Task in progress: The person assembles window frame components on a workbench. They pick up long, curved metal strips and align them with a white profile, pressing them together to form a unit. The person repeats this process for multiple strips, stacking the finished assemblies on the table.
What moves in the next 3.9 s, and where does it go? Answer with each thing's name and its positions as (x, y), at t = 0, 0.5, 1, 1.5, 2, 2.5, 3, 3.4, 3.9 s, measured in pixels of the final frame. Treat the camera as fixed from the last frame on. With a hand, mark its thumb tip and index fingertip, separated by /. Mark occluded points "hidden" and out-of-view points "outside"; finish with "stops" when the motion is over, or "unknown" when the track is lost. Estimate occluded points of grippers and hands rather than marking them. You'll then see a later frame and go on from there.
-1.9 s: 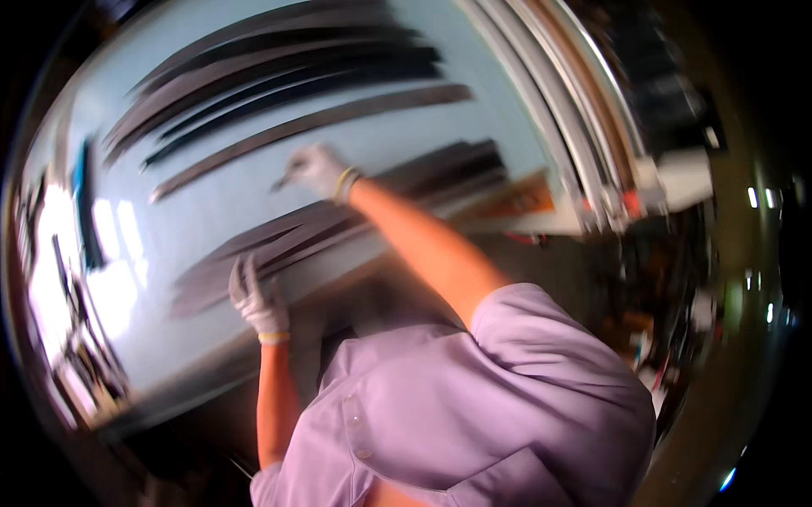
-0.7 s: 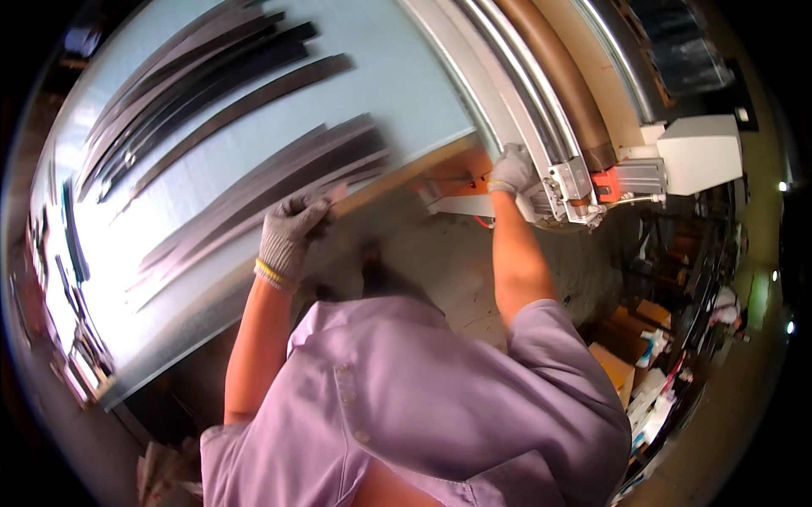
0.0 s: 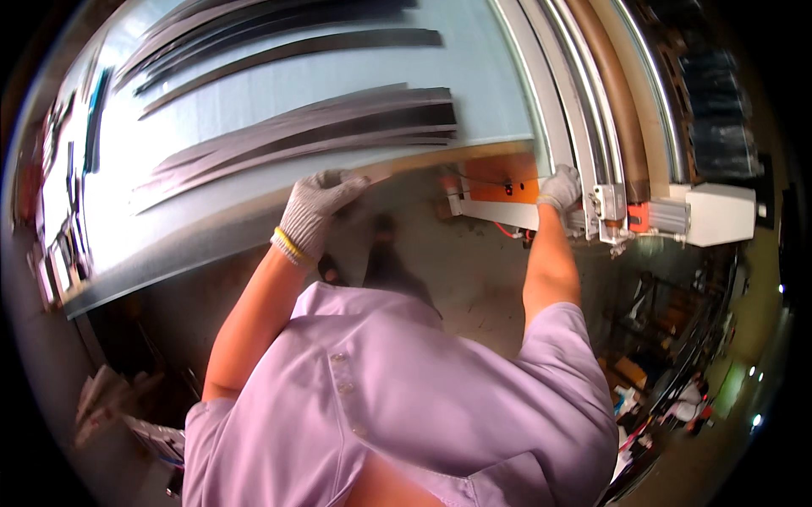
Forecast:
small flat blade: (377, 177) (420, 182) (411, 242) (427, 269) (460, 299) (454, 250) (463, 260) (476, 272) (506, 236)
thin metal pick: hidden (458, 198) (388, 246) (433, 283) (453, 278) (473, 273) (456, 285) hidden hidden
left hand: (362, 180)/(361, 183) (401, 192)/(399, 202) (388, 250)/(388, 251) (416, 283)/(411, 284) (440, 281)/(444, 290) (439, 262)/(436, 275) (441, 278)/(441, 276) (449, 289)/(451, 285) (493, 252)/(498, 253)
right hand: (557, 173)/(557, 169) (477, 201)/(479, 191) (408, 266)/(398, 260) (454, 299)/(458, 296) (467, 327)/(473, 319) (475, 291)/(489, 285) (452, 298)/(461, 300) (464, 304)/(475, 305) (502, 261)/(521, 234)

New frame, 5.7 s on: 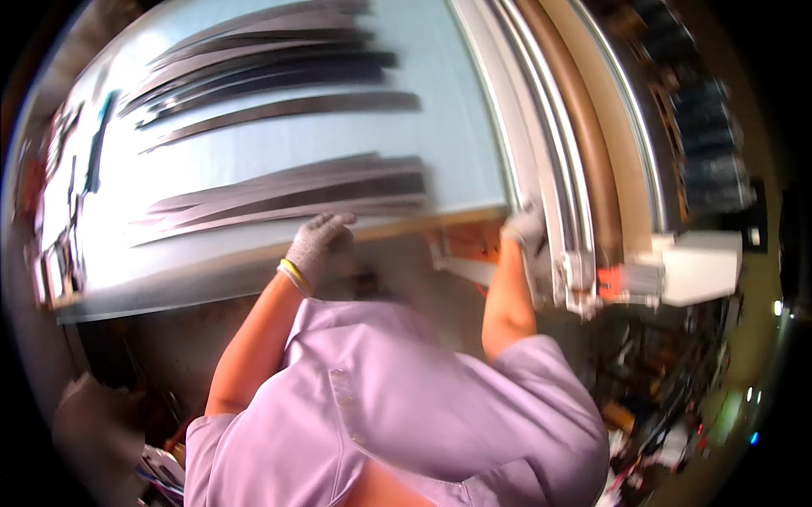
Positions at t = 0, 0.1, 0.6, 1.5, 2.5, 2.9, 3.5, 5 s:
left hand: (339, 223)/(347, 225) (335, 244)/(333, 229) (263, 236)/(275, 235) (108, 400)/(106, 397) (32, 336)/(33, 335) unknown
right hand: (523, 199)/(524, 192) (528, 203)/(529, 200) (468, 159)/(467, 149) (90, 398)/(90, 402) unknown

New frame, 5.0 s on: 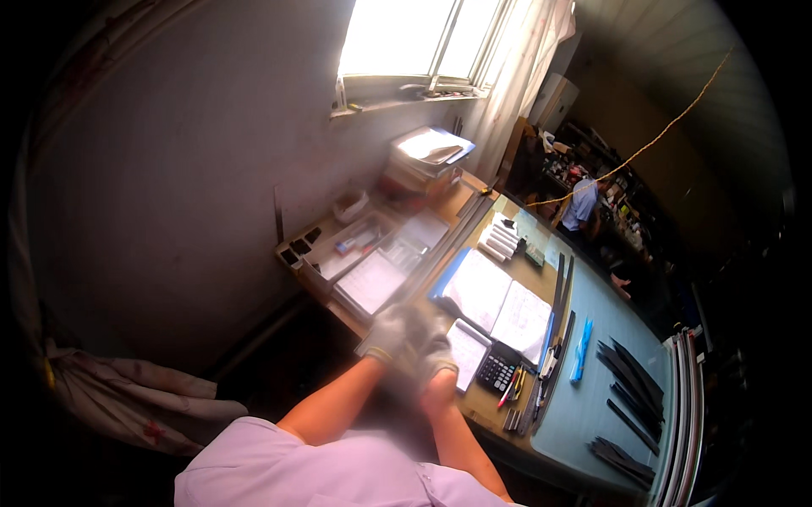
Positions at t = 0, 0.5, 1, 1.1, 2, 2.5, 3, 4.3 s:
left hand: (409, 308)/(416, 314) (382, 294)/(383, 300) (430, 334)/(433, 327) (455, 349)/(455, 336) (472, 356)/(481, 345) (457, 352)/(464, 347) (484, 362)/(490, 355) (454, 379)/(451, 365)
right hand: (442, 346)/(441, 320) (426, 364)/(418, 345) (454, 335)/(438, 329) (458, 339)/(444, 332) (480, 340)/(467, 325) (464, 346)/(461, 331) (481, 341)/(478, 334) (469, 353)/(448, 349)

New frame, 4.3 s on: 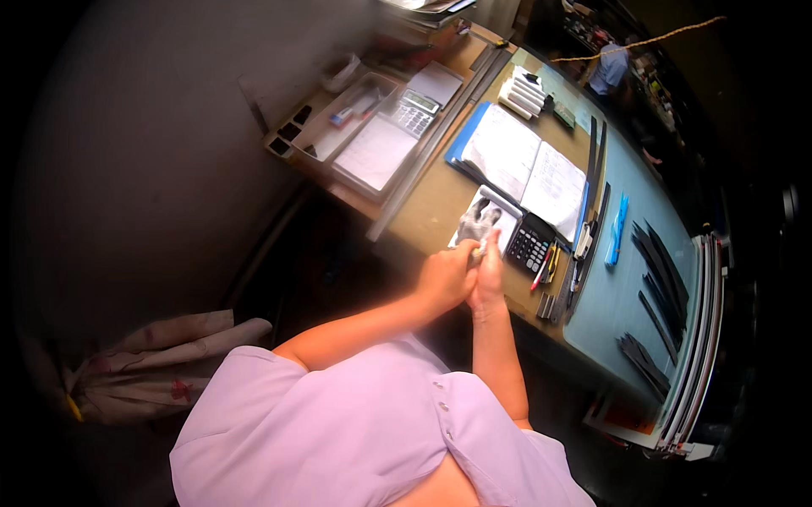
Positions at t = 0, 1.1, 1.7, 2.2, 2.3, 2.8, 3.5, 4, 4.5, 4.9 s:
dark tapered strip: hidden hidden hidden hidden hidden (664, 371) (666, 389) stops
strip with white backing: (657, 327) (657, 327) (657, 327) (657, 327) (657, 327) (657, 327) (657, 327) (657, 327) (656, 336) (672, 342)
left hand: (477, 265)/(472, 248) (536, 355)/(523, 347) (607, 401)/(603, 394) (638, 385)/(652, 377) (638, 381)/(651, 373) (644, 364)/(652, 356) (639, 385)/(646, 378) (653, 346)/(660, 334) (652, 343)/(659, 331) (666, 353)/(679, 341)
right hand: (494, 232)/(468, 226) (552, 402)/(550, 418) (610, 442)/(606, 454) (651, 405)/(660, 398) (651, 397)/(661, 388) (655, 380)/(658, 378) (654, 401)/(658, 396) (666, 360)/(671, 353) (670, 361)/(674, 354) (682, 360)/(682, 358)

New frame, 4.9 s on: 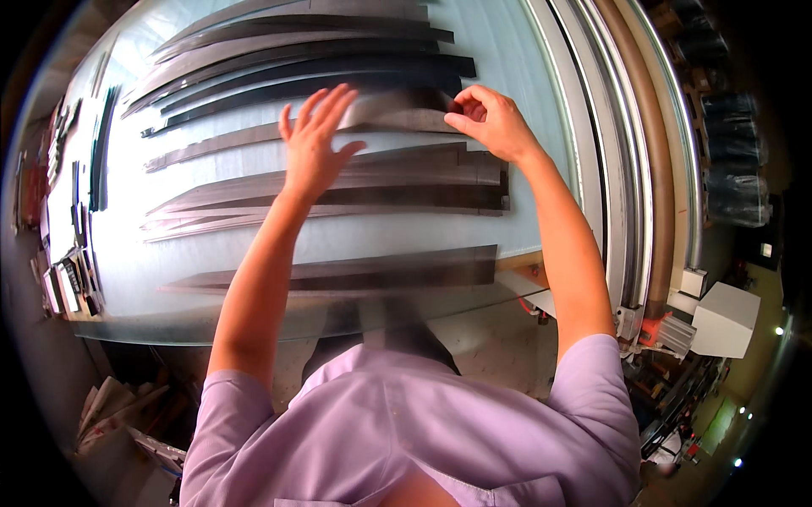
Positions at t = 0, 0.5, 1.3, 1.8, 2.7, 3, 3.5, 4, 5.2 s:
strip with white backing: (324, 117) (314, 157) (367, 262) (376, 261) (375, 261) (380, 257) (343, 268) (343, 269) (293, 274)
left hand: (357, 143)/(352, 91) (353, 156)/(355, 147) (436, 287)/(444, 256) (449, 272)/(453, 247) (450, 269)/(452, 245) (406, 269)/(387, 249) (327, 273)/(307, 276) (330, 274)/(310, 275) (201, 288)/(192, 292)
right hand: (450, 118)/(462, 109) (451, 137)/(457, 154) (495, 263)/(486, 262) (493, 243)/(483, 232) (486, 249)/(483, 232) (487, 247)/(484, 231) (491, 249)/(488, 229) (494, 249)/(490, 230) (481, 256)/(493, 255)

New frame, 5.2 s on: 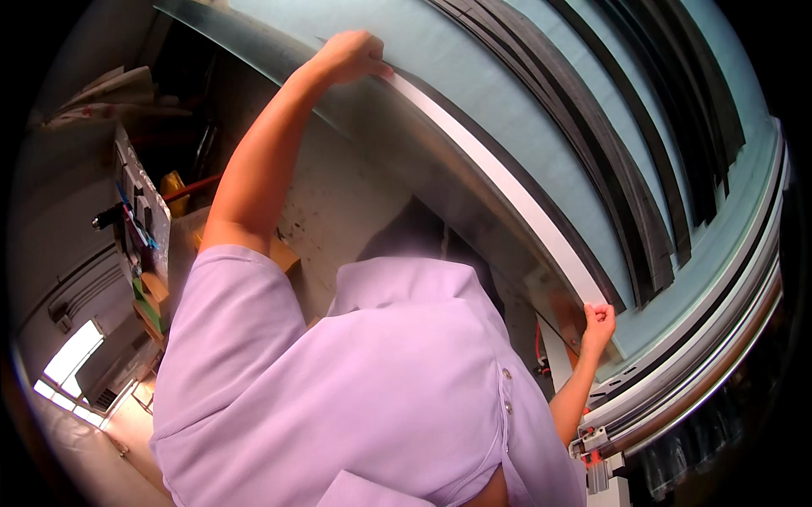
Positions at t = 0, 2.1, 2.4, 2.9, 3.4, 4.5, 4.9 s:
strip with white backing: (488, 165) (500, 203) (510, 214) (520, 229) stops
dark tapered strip: hidden hidden hidden hidden (578, 159) (545, 220) (545, 220)
left hand: (388, 73)/(370, 66) (398, 103)/(377, 72) (507, 139)/(515, 93) (419, 62)/(401, 20) (558, 129)/(589, 106) (539, 175)/(566, 152) (611, 118)/(623, 91)
right hand: (588, 304)/(594, 314) (579, 312)/(603, 312) (552, 218)/(594, 211) (607, 298)/(636, 309) (634, 274)/(641, 268) (681, 248)/(685, 247) (672, 233)/(676, 228)

